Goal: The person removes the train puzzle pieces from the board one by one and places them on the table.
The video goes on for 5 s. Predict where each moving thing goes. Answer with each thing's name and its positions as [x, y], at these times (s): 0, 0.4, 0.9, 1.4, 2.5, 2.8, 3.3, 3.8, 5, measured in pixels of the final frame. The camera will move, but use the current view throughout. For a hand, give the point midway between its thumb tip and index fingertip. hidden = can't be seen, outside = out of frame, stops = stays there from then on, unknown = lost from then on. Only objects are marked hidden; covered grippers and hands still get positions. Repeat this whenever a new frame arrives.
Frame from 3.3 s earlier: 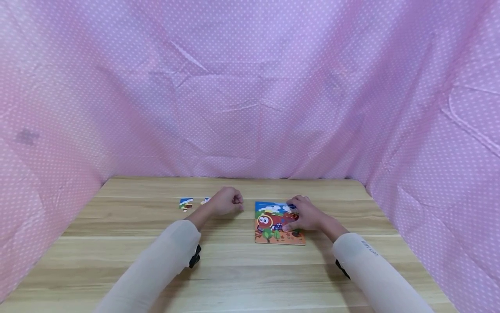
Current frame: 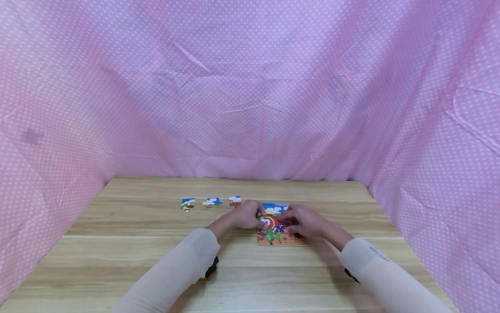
puzzle piece with train face: [268, 223] [268, 223] [267, 222] [268, 221] [250, 215] [239, 215] [220, 217] [203, 222] [187, 225]
left hand: [265, 224] [265, 224] [265, 223] [264, 221] [244, 213] [233, 213] [212, 215] [195, 220] [179, 223]

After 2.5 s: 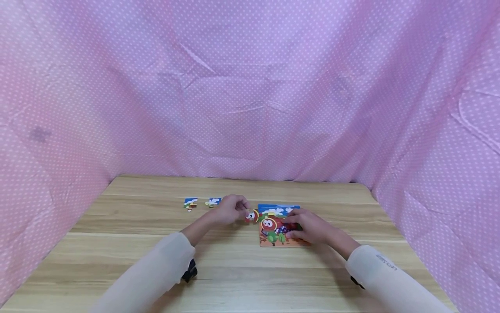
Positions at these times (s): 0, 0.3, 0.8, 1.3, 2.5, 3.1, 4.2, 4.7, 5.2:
puzzle piece with train face: [252, 216] [242, 215] [223, 217] [206, 222] [190, 225] stops
left hand: [247, 214] [236, 214] [215, 215] [198, 220] [182, 223] [182, 221] [186, 215] [207, 212] [232, 214]

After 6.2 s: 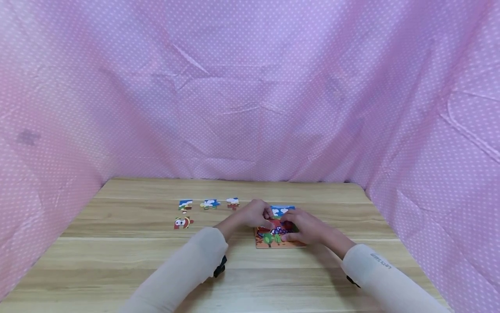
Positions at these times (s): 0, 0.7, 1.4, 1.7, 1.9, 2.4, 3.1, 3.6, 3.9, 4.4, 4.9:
red puzzle piece with purple wheels: [279, 227] [279, 227] [278, 226] [278, 225] [278, 225] [278, 224] [277, 223] [275, 221] [268, 220] [251, 219] [232, 223]
left hand: [271, 225] [273, 228] [272, 228] [272, 228] [272, 228] [272, 225] [270, 221] [267, 218] [261, 215] [245, 215] [225, 218]

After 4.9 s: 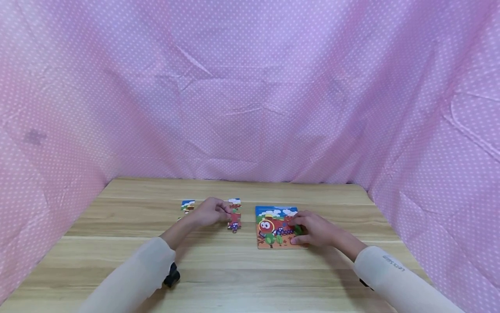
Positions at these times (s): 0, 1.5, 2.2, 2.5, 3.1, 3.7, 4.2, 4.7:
red puzzle piece with purple wheels: [234, 223] [212, 221] stops
left hand: [227, 218] [204, 219] [205, 219] [215, 215] [239, 218] [262, 221] [275, 225] [283, 230]

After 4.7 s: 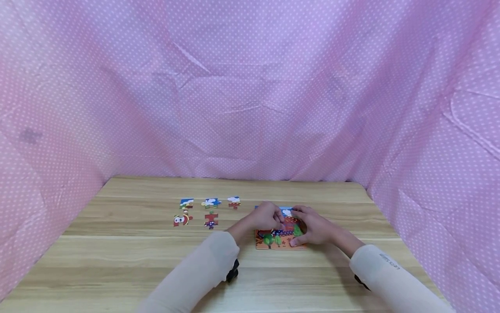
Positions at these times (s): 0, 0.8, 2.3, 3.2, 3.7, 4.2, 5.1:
red and green carriage puzzle piece: [294, 226] [293, 226] [290, 224] [270, 219] [252, 216] [238, 218] [236, 216]
left hand: [282, 229] [282, 231] [283, 226] [261, 219] [243, 217] [229, 219] [226, 218]

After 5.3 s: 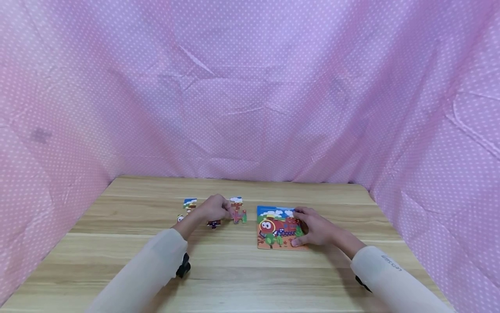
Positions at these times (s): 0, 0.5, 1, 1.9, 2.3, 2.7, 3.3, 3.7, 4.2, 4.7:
left hand: [227, 219] [234, 216] [252, 226] [264, 243] [265, 243] [265, 243] [265, 243] [265, 243] [265, 242] [262, 236]

